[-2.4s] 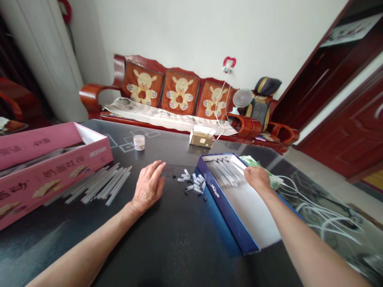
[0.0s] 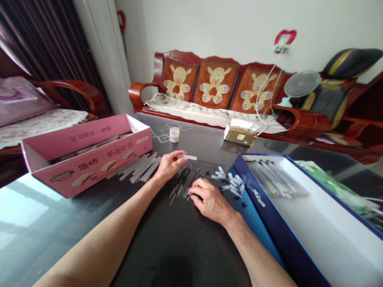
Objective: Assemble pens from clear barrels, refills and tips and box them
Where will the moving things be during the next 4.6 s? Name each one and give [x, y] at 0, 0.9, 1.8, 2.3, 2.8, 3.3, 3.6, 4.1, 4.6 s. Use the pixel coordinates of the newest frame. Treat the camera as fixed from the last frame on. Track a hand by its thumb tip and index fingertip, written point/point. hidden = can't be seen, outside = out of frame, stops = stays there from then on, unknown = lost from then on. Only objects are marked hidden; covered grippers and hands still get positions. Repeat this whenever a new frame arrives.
clear pen barrel: [186, 157] [198, 165] [202, 171] [195, 171] [191, 167] [187, 173] [187, 174] [186, 173] [185, 170]
black ink refill: [191, 184] [234, 163] [210, 170] hidden hidden hidden hidden hidden hidden
small black pen tip: hidden hidden hidden hidden [202, 166] [203, 172] [202, 173] [201, 173] hidden
left hand: [187, 159]/[186, 156] [185, 169]/[194, 164] [197, 174]/[207, 165] [192, 169]/[200, 164] [194, 169]/[198, 161] [199, 175]/[199, 175] stops
right hand: [194, 195]/[189, 197] [239, 163]/[247, 154] [216, 170]/[213, 167] [218, 174]/[214, 168] [205, 169]/[203, 168] [207, 173]/[207, 170] [204, 174]/[204, 171] [202, 175]/[202, 171] [205, 171]/[202, 174]

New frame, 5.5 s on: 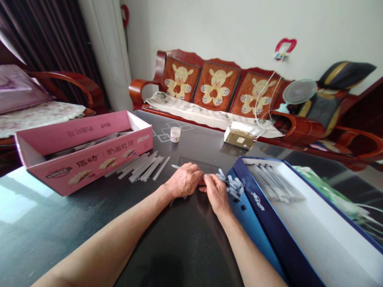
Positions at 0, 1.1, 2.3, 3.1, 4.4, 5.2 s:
clear pen barrel: [188, 171] [194, 163] [198, 173] [199, 175] [203, 177] [292, 182]
translucent pen cap: hidden hidden [216, 173] [206, 174] [210, 179] hidden
left hand: [201, 177]/[202, 179] [198, 163]/[196, 157] [200, 175]/[206, 169] [200, 177]/[202, 179] [200, 179]/[206, 174] [182, 160]/[186, 154]
right hand: [205, 173]/[202, 178] [196, 180]/[193, 184] [214, 174]/[213, 172] [208, 174]/[210, 171] [207, 181]/[204, 179] [300, 187]/[300, 187]

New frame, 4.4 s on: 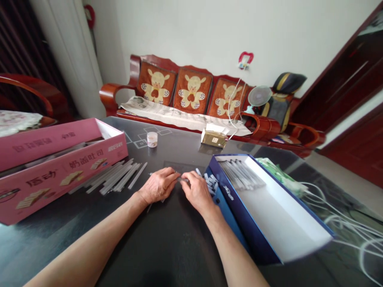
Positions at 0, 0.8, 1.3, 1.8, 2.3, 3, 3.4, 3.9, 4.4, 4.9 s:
clear pen barrel: [179, 178] [255, 172] hidden hidden hidden hidden hidden hidden hidden hidden
clear pen barrel: [138, 175] [138, 175] [138, 175] [146, 173] [154, 170] [153, 156] [158, 160] [175, 174] [176, 176] [173, 172]
black ink refill: hidden [170, 187] [170, 187] [170, 187] [170, 187] [170, 194] [189, 168] [198, 169] [202, 166] [186, 169]
left hand: [176, 180]/[181, 175] [157, 164]/[161, 158] [157, 170]/[161, 166] [144, 168]/[149, 165] [159, 165]/[162, 159] [160, 158]/[162, 159] [164, 164]/[166, 156] [177, 174]/[172, 181] [177, 176]/[172, 181] [174, 175]/[182, 165]
right hand: [182, 181]/[180, 179] [261, 175]/[261, 175] [203, 177]/[197, 174] [211, 180]/[207, 177] [198, 185]/[191, 181] [171, 194]/[171, 196] [189, 166]/[190, 163] [201, 165]/[209, 158] [204, 164]/[213, 160] [193, 167]/[191, 166]

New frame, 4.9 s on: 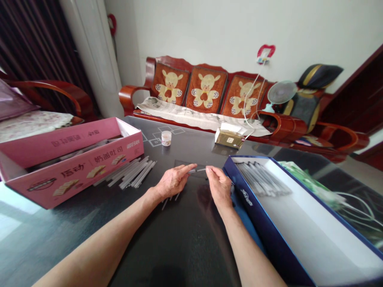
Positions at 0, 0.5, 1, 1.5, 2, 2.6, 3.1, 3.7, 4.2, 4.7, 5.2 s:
clear pen barrel: [190, 171] [189, 171] [189, 172] [189, 175] [189, 175] [180, 174] [180, 174] [180, 174] [182, 164] [176, 161] [188, 171]
small black pen tip: hidden hidden [201, 169] [197, 173] [196, 175] hidden hidden hidden hidden hidden hidden
left hand: [189, 175]/[197, 165] [188, 174]/[196, 166] [189, 175]/[196, 168] [190, 177]/[196, 172] [189, 179]/[196, 175] [191, 177]/[192, 175] [191, 178]/[193, 175] [191, 179]/[193, 176] [182, 159]/[181, 170] [178, 161]/[182, 155] [188, 174]/[191, 169]
right hand: [209, 168]/[206, 167] [210, 179]/[204, 175] [205, 172]/[201, 168] [200, 175]/[196, 171] [199, 177]/[196, 174] [197, 177]/[195, 175] [198, 178]/[196, 178] [198, 175]/[196, 184] [195, 172]/[190, 180] [195, 176]/[191, 180] [216, 193]/[218, 197]

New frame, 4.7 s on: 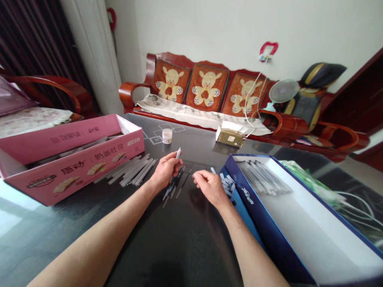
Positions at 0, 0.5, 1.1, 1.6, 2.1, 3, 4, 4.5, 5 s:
clear pen barrel: [177, 159] [190, 169] [191, 171] [192, 173] [190, 169] [191, 170] [189, 172] stops
translucent pen cap: hidden [217, 191] [197, 170] [198, 172] hidden hidden hidden hidden hidden
left hand: [179, 159]/[183, 154] [190, 172]/[192, 167] [190, 173]/[193, 170] [191, 175]/[194, 171] [189, 171]/[192, 167] [190, 172]/[192, 168] [190, 174]/[190, 177] [191, 175]/[189, 180] [190, 175]/[188, 181]
right hand: [196, 175]/[193, 178] [218, 191]/[219, 196] [198, 172]/[199, 169] [200, 172]/[201, 169] [215, 190]/[210, 189] [211, 164]/[211, 166] [198, 170]/[200, 166] stops

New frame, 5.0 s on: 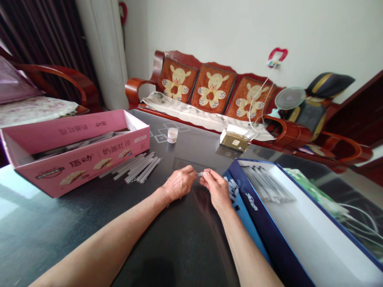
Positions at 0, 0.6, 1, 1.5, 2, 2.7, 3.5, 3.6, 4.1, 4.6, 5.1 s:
clear pen barrel: [195, 175] [195, 174] [196, 175] [203, 171] [274, 178] hidden hidden hidden hidden hidden hidden
left hand: [195, 176]/[193, 182] [194, 175]/[193, 181] [194, 176]/[194, 182] [195, 172]/[203, 164] [189, 168]/[197, 160] [188, 169]/[195, 163] [174, 160]/[176, 157] [169, 158]/[171, 156] [142, 165]/[142, 166] [145, 165]/[146, 162] [184, 166]/[186, 159]
right hand: [204, 172]/[204, 171] [204, 171]/[205, 171] [204, 171]/[204, 173] [208, 173]/[204, 172] [284, 183]/[281, 184] [278, 180]/[276, 180] [205, 182]/[200, 180] [205, 182]/[199, 181] [204, 183]/[199, 181] [201, 185]/[195, 181] [190, 192]/[184, 190]

